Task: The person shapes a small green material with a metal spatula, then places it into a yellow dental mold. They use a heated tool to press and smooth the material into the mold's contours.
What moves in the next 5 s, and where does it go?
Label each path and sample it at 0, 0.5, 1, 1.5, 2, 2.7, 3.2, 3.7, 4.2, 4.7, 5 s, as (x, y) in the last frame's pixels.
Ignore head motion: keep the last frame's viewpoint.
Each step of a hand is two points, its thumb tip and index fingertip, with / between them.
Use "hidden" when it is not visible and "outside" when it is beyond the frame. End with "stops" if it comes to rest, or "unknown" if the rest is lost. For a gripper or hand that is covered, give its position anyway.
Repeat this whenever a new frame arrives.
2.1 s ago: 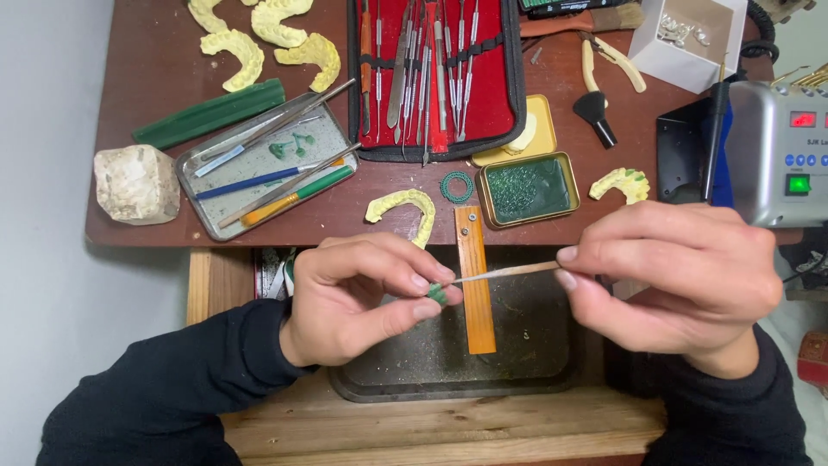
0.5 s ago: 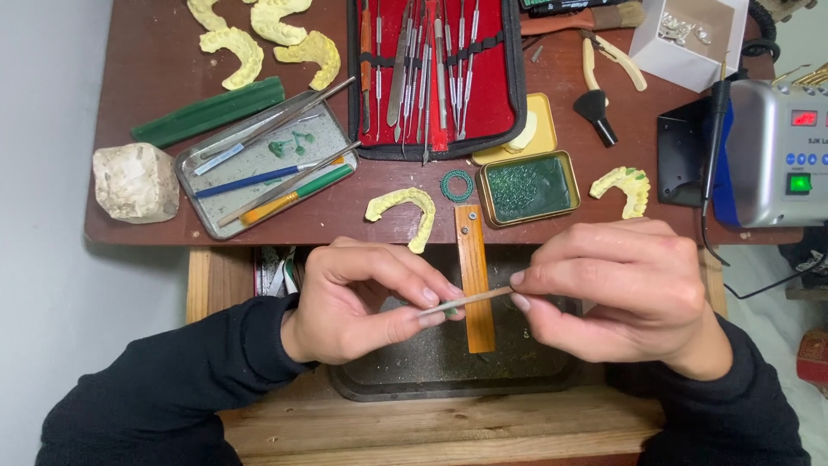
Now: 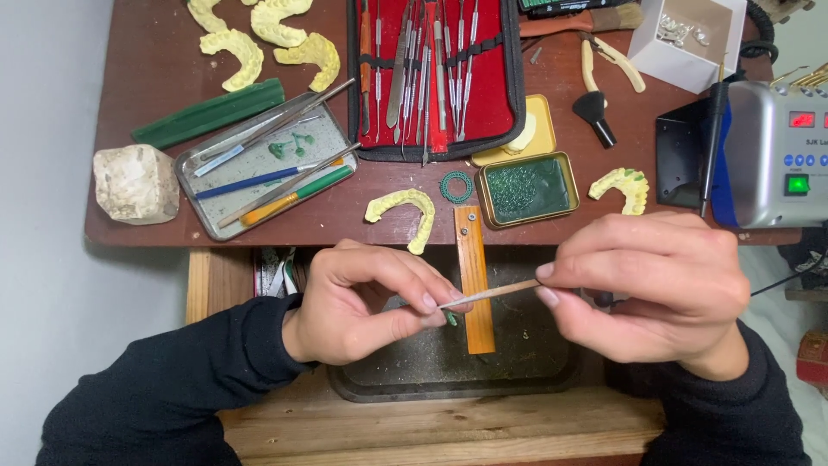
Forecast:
small green wax piece: (450, 317) (453, 322) (455, 268) (452, 270) (449, 265) (446, 259) (464, 273) (471, 306) (459, 289) (442, 292) (434, 267)
thin metal spatula file: (497, 291) (479, 308) (567, 129) (570, 99) (557, 109) stops
small black brush: (594, 115) (594, 115) (594, 115) (594, 115) (594, 115) (626, 117) (626, 350) (601, 371) (581, 366) (557, 337) (519, 351)
left hand: (444, 322)/(432, 310) (441, 324)/(431, 312) (444, 278)/(450, 244) (446, 285)/(455, 232) (408, 246)/(417, 235) (445, 274)/(453, 246) (465, 275)/(474, 233) (465, 298)/(463, 276) (455, 309)/(456, 248) (432, 297)/(446, 233) (425, 272)/(435, 218)
right hand: (534, 278)/(550, 275) (513, 299)/(523, 287) (614, 143)/(611, 145) (593, 129)/(586, 131) (563, 137)/(568, 134) (614, 129)/(626, 117) (541, 322)/(545, 300) (553, 362)/(556, 342) (538, 355)/(550, 334) (541, 330)/(551, 312) (516, 360)/(526, 351)

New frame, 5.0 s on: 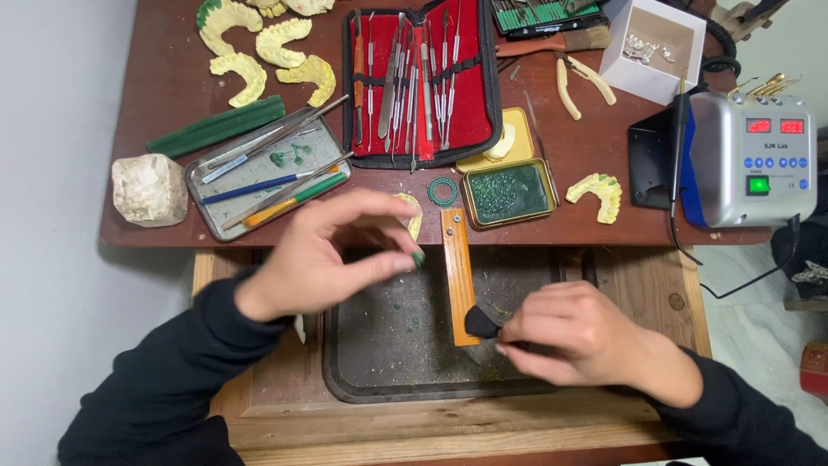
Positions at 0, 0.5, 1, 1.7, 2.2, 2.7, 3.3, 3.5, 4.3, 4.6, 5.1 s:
small green wax piece: (418, 259) (366, 198) hidden hidden hidden hidden hidden (364, 200) (414, 252) stops
small black brush: (489, 326) (525, 337) (524, 366) (556, 268) (565, 127) (556, 129) stops
yellow dental mold: (408, 211) (408, 211) (408, 211) (396, 210) (429, 239) (430, 249) (465, 232) (470, 225) (443, 212) (429, 222) (429, 224)
left hand: (411, 265)/(418, 215) (347, 196)/(363, 163) (377, 228)/(371, 195) (400, 210)/(382, 188) (424, 242)/(407, 233) (431, 268)/(400, 256) (405, 223)/(396, 217) (380, 216)/(368, 192) (412, 268)/(404, 252) (415, 264)/(402, 241) (422, 265)/(403, 256)
right hand: (496, 348)/(506, 340) (538, 348)/(550, 338) (529, 368)/(542, 362) (567, 293)/(586, 294) (578, 139)/(589, 142) (543, 160)/(545, 167) (483, 226)/(486, 209) (484, 220)/(495, 208) (448, 250)/(473, 231) (432, 273)/(457, 250) (432, 267)/(451, 255)

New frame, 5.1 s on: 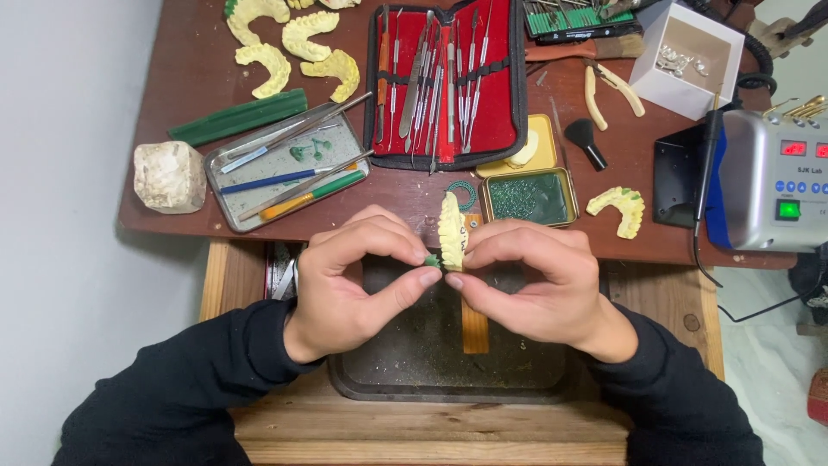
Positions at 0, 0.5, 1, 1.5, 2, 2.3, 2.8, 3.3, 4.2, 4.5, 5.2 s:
small green wax piece: (433, 261) (445, 271) (446, 274) (444, 278) (438, 281) (437, 280) (441, 276) (425, 243) (404, 200) stops
yellow dental mold: (452, 233) (452, 235) (454, 234) (457, 239) (458, 242) (459, 242) (456, 239) (472, 228) (459, 250) (463, 266) (465, 270)
black corded heated wax pen: (708, 163) (708, 163) (708, 163) (708, 163) (708, 163) (708, 163) (708, 163) (708, 163) (707, 153) (707, 151) (723, 129)
left hand: (439, 271)/(421, 262) (448, 281)/(433, 270) (449, 283)/(436, 275) (448, 287)/(433, 282) (449, 291)/(426, 287) (447, 291)/(425, 287) (449, 287)/(432, 275) (414, 216)/(405, 219) (446, 282)/(439, 262) (454, 299)/(450, 276) (453, 301)/(449, 278)
right hand: (449, 273)/(469, 263) (442, 288)/(458, 277) (440, 287)/(454, 280) (443, 291)/(454, 285) (448, 291)/(451, 286) (449, 293)/(452, 288) (442, 284)/(457, 285) (448, 273)/(478, 275) (636, 150)/(664, 139) (682, 149)/(726, 160) (717, 148)/(724, 168)

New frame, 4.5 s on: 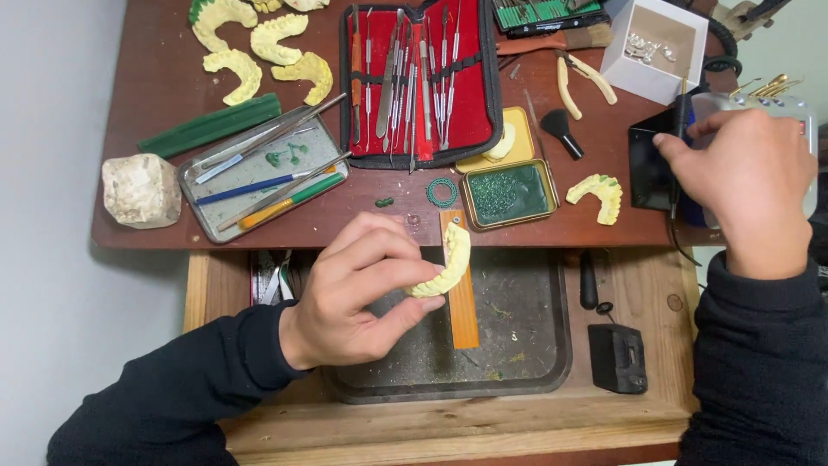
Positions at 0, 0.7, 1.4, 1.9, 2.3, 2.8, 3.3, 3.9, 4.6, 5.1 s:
yellow dental mold: (446, 265) (448, 269) (394, 292) (384, 292) (391, 289) (454, 277) (464, 268) (460, 263) stops
black corded heated wax pen: (679, 136) (693, 114) (724, 250) (706, 261) (659, 238) (606, 184) (595, 184) stops
left hand: (439, 299)/(433, 276) (438, 300)/(433, 277) (422, 300)/(409, 291) (404, 316)/(393, 293) (406, 319)/(398, 284) (462, 297)/(473, 275) (473, 289)/(482, 267) (464, 279)/(473, 258) (458, 268)/(475, 251) (457, 269)/(474, 252)
right hand: (656, 136)/(698, 143) (689, 133)/(697, 152) (746, 233)/(717, 221) (739, 263)/(735, 281) (684, 240)/(674, 210) (554, 207)/(570, 193) (537, 203)/(555, 194) (539, 197)/(555, 190) stops

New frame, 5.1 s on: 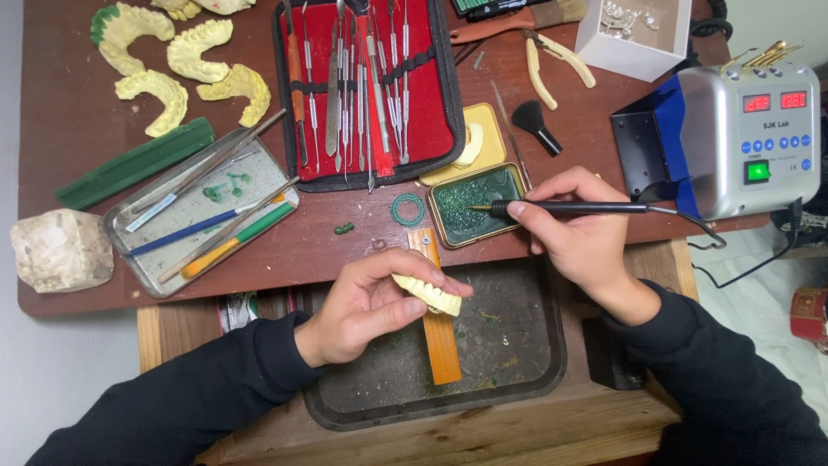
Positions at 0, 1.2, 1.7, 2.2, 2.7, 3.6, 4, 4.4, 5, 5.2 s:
black corded heated wax pen: (567, 207) (566, 208) (567, 208) (567, 208) (567, 209) (567, 211) (582, 249) (548, 265) stops
left hand: (426, 308)/(444, 286) (425, 305)/(443, 283) (426, 305)/(444, 283) (427, 304)/(442, 282) (426, 306)/(442, 281) (425, 309)/(441, 283) (421, 303)/(432, 275) (410, 306)/(423, 287) stops
right hand: (517, 201)/(532, 192) (515, 202)/(531, 191) (513, 203)/(531, 191) (514, 202)/(532, 190) (515, 201)/(533, 191) (516, 201)/(533, 192) (542, 267)/(558, 237) (521, 291)/(519, 261) (518, 296)/(514, 266) (516, 298)/(514, 269)

